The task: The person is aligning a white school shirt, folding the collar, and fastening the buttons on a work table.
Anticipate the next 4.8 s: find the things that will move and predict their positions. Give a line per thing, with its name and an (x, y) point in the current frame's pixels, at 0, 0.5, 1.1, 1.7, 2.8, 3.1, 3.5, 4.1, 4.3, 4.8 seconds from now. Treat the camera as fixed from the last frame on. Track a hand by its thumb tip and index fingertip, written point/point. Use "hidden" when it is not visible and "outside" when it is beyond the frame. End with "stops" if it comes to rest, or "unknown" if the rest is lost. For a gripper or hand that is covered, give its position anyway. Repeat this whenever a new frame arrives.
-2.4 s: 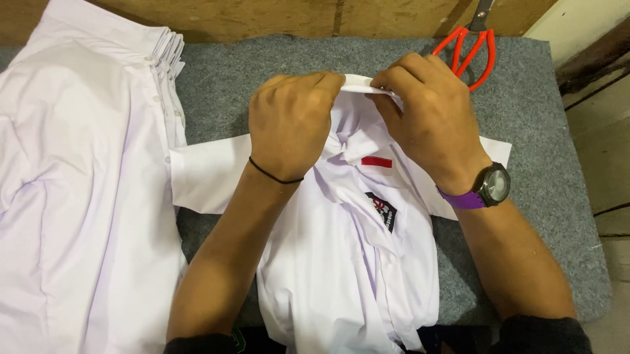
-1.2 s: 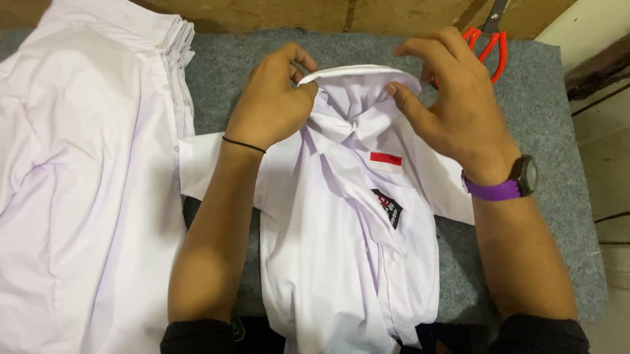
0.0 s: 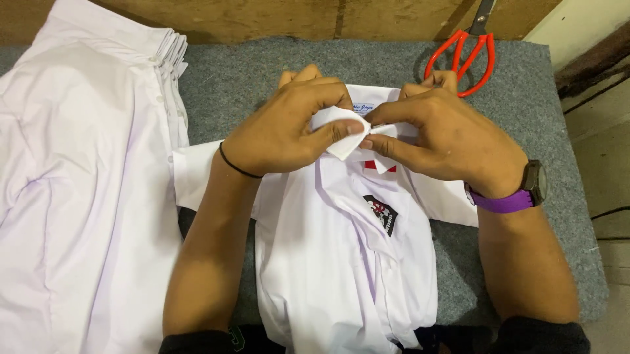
left hand: (360, 126)/(345, 131) (355, 124)/(336, 130) (349, 109)/(311, 104) (334, 81)/(321, 89) (346, 116)/(349, 83) (337, 128)/(334, 139) (338, 114)/(336, 131) (351, 145)/(360, 141) (355, 146)/(361, 144) (363, 121)/(340, 136)
right hand: (367, 148)/(361, 136) (366, 152)/(365, 147) (353, 155)/(369, 154) (348, 156)/(363, 156) (414, 88)/(408, 84) (397, 86)/(394, 73) (366, 138)/(365, 123) (365, 137)/(370, 146) (364, 138)/(369, 150) (360, 129)/(369, 138)

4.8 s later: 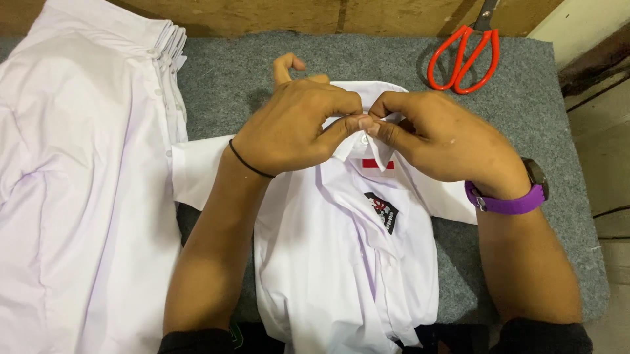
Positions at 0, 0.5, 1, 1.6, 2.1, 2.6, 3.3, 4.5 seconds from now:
left hand: (368, 118)/(344, 134) (361, 104)/(338, 107) (353, 103)/(313, 116) (312, 75)/(278, 99) (325, 117)/(320, 118) (288, 99)/(301, 90) (278, 130)/(261, 139) (346, 319)/(349, 331)
right hand: (364, 127)/(373, 136) (353, 134)/(355, 130) (350, 153)/(364, 150) (357, 181)/(380, 176) (354, 125)/(367, 104) (405, 112)/(404, 102) (437, 116)/(442, 114) (397, 286)/(425, 289)

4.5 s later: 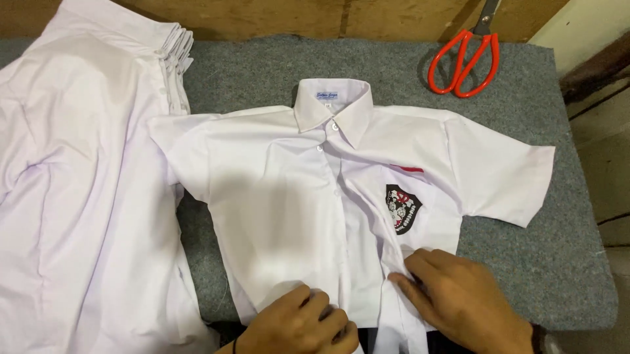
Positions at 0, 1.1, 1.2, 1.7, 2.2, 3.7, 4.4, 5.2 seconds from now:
white school shirt with badge: (340, 206) (343, 225) (344, 213) (345, 207) stops
left hand: (339, 311)/(343, 324) (332, 152)/(320, 137) (334, 156)/(324, 148) (321, 156)/(341, 144) (334, 164)/(338, 144) (336, 150)/(339, 149) (337, 152)/(340, 148) (335, 147)/(339, 146)
right hand: (393, 281)/(422, 284) (343, 114)/(342, 107) (345, 103)/(345, 97) (324, 154)/(349, 149) (341, 154)/(351, 157) (359, 144)/(356, 137) (353, 155)/(347, 144) (347, 155)/(341, 137)

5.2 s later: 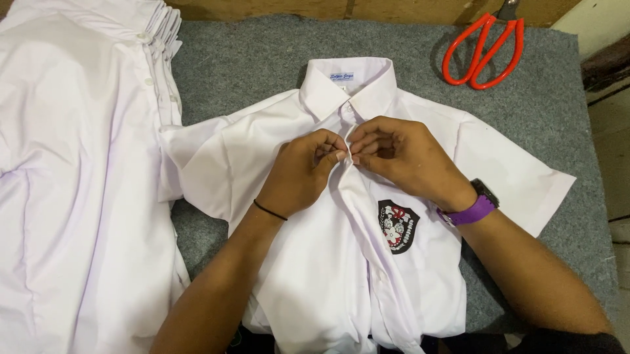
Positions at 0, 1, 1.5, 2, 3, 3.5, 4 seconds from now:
white school shirt with badge: (352, 214) (352, 216) (350, 216) (351, 216) (354, 217) (357, 218) (359, 233)
left hand: (342, 151)/(346, 150) (338, 151)/(342, 153) (336, 155)/(324, 131) (341, 157)/(331, 133) (353, 187)/(332, 154) outside outside
right hand: (356, 161)/(350, 141) (351, 164)/(352, 151) (350, 167)/(347, 152) (352, 159)/(347, 146) (340, 89)/(348, 88) (347, 85)/(352, 88) (356, 103)/(358, 73)

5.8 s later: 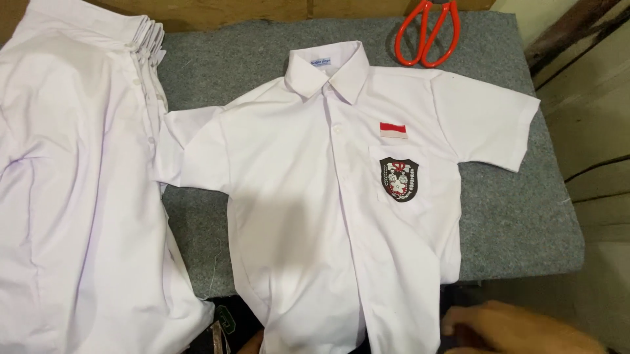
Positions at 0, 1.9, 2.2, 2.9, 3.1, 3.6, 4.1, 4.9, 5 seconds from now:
white school shirt with badge: (343, 192) hidden (345, 198) (355, 196) (353, 198) (348, 188) stops
right hand: outside/(445, 345) (506, 177)/(526, 159) (509, 114)/(523, 134) (521, 88)/(544, 59) (434, 64)/(419, 46) (348, 90)/(344, 88) (337, 83)/(336, 85) (373, 35)/(363, 42) (370, 40)/(362, 40)

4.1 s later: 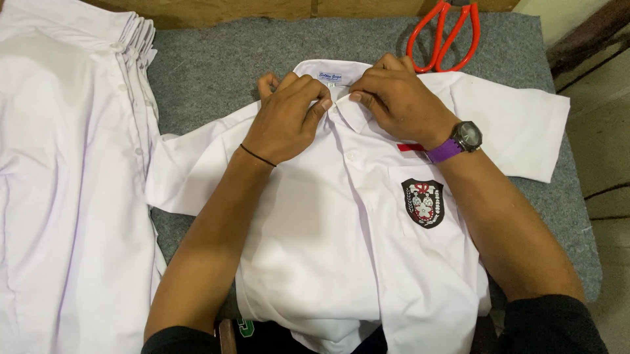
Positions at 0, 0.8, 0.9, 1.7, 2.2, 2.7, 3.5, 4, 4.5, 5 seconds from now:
left hand: (325, 101)/(323, 109) (312, 79)/(317, 56) (294, 70)/(289, 48) (293, 93)/(309, 74) (299, 87)/(333, 46) (276, 75)/(272, 95) (251, 92)/(247, 91) (252, 72)/(252, 80) (365, 180)/(344, 149) (350, 186)/(349, 158)
right hand: (352, 96)/(350, 98) (395, 44)/(382, 51) (391, 49)/(380, 48) (346, 91)/(332, 72) (347, 90)/(345, 55) (376, 62)/(389, 90) (419, 76)/(417, 63) (411, 54)/(421, 62) (351, 114)/(357, 93) (354, 92)/(372, 87)

